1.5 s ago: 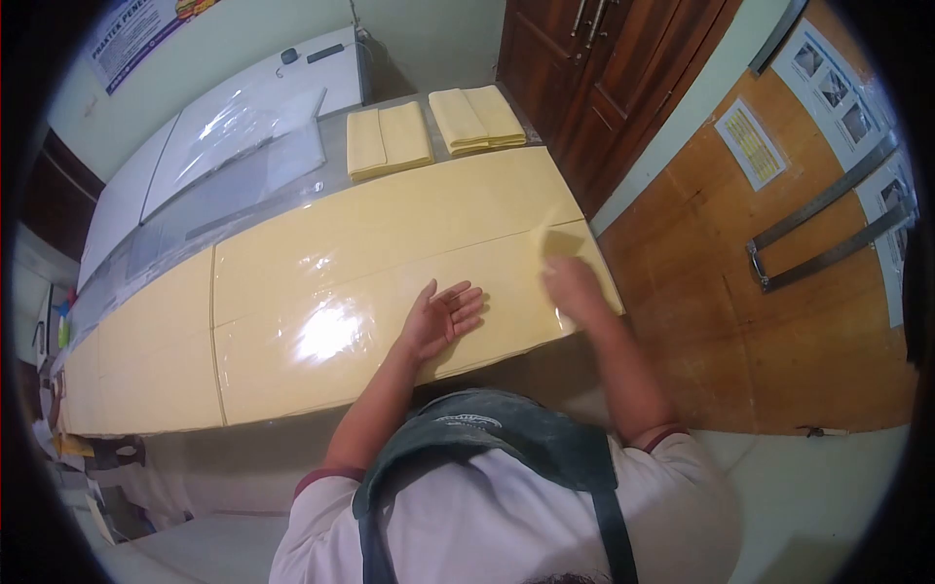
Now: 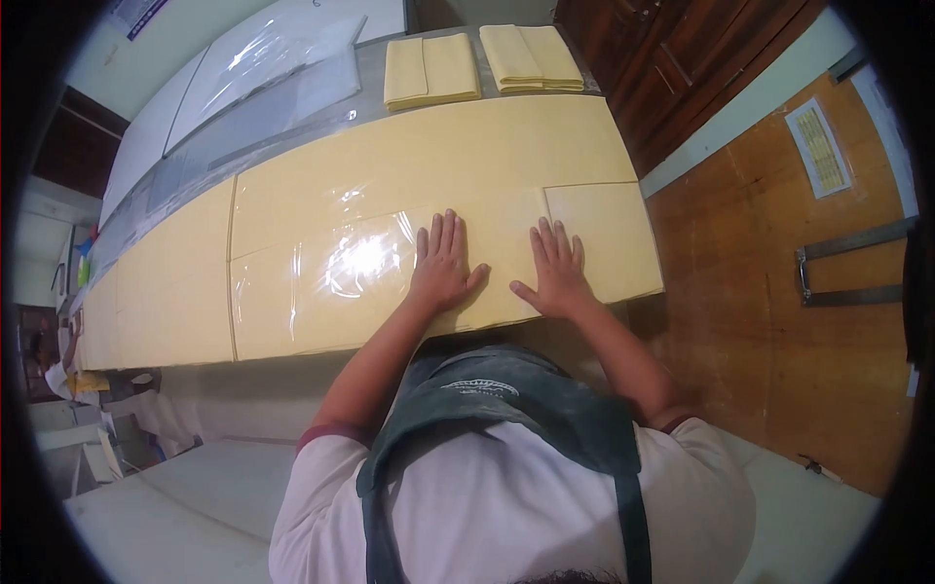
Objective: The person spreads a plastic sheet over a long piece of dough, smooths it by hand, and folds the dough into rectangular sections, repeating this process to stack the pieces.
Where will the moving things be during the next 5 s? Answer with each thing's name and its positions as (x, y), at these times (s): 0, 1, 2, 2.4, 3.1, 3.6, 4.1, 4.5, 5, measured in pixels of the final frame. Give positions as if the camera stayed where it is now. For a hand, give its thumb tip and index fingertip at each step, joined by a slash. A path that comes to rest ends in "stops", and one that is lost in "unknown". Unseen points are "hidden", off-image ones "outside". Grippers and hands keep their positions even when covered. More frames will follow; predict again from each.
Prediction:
yellow dough strip with plastic film: (416, 274) (339, 286) (357, 280) (375, 278) (257, 304) (282, 299) (275, 301) (293, 298) (279, 303)
left hand: (480, 259)/(454, 213) (378, 260)/(383, 240) (366, 300)/(329, 264) unknown
right hand: (513, 281)/(538, 225) (356, 261)/(384, 235) (395, 289)/(415, 233) (429, 238)/(443, 224) (253, 294)/(277, 261) (292, 315)/(293, 266) (295, 312)/(293, 266) unknown

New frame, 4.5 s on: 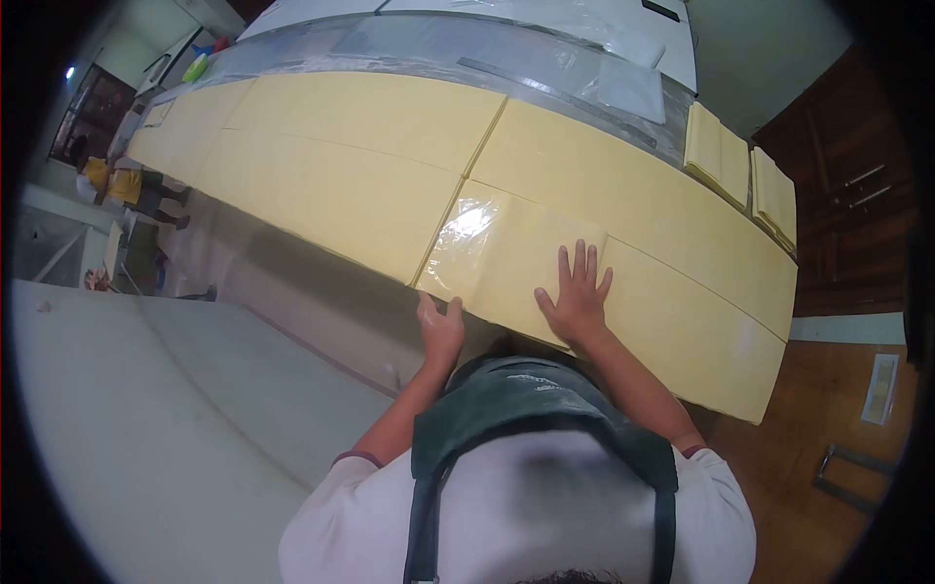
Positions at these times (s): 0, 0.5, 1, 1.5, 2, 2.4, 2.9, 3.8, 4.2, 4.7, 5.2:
yellow dough strip with plastic film: (522, 266) (528, 270) (537, 268) (542, 270) (550, 273) (554, 265) (781, 227) (777, 197) stops
yellow dough strip with plastic film: (650, 203) (650, 203) (650, 203) (650, 203) (650, 203) (650, 203) (650, 203) (650, 203) (650, 203) (674, 248) (679, 252)
left hand: (457, 296)/(428, 289) (448, 276)/(441, 275) (521, 259)/(529, 215) (532, 283)/(547, 233) (471, 208)/(498, 206) (540, 245)/(536, 235) (780, 199)/(769, 192) (780, 209)/(775, 193) (743, 239)/(739, 225) (733, 195)/(741, 209) (737, 210)/(739, 229)

